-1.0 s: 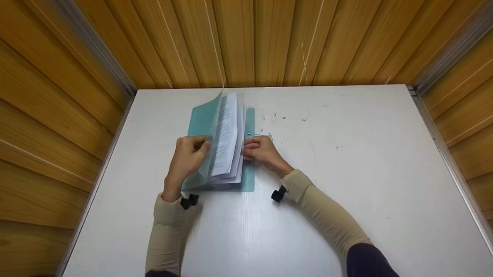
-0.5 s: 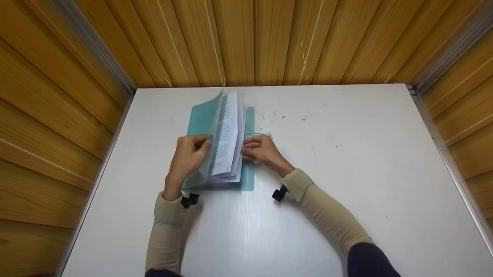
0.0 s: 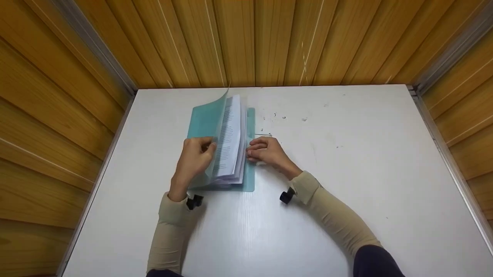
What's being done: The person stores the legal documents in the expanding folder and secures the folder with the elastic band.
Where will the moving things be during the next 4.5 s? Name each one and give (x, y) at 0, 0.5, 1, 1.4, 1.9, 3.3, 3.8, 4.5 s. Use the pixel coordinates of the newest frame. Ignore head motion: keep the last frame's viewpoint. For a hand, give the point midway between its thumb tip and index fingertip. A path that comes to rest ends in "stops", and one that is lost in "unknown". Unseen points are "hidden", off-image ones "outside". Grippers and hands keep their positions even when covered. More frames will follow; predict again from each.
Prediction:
thin elastic cord loop: (263, 135) (260, 144) (263, 144) (265, 144) (265, 145) (264, 145) (259, 145) (251, 145)
left hand: (220, 144) (228, 146) (235, 150) (236, 151) (233, 154) unknown
right hand: (253, 152) (265, 145) (271, 142) (275, 140) (278, 141) (275, 148) (267, 147) (255, 143)

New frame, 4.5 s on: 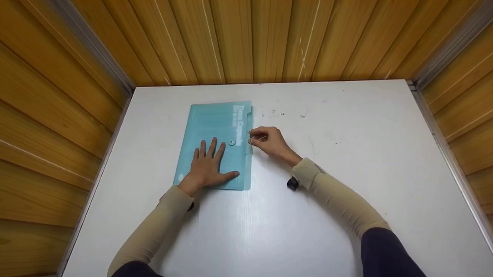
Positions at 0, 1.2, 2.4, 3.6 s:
thin elastic cord loop: (250, 142) (241, 142) (235, 143) (236, 143)
right hand: (253, 140) (239, 143) stops

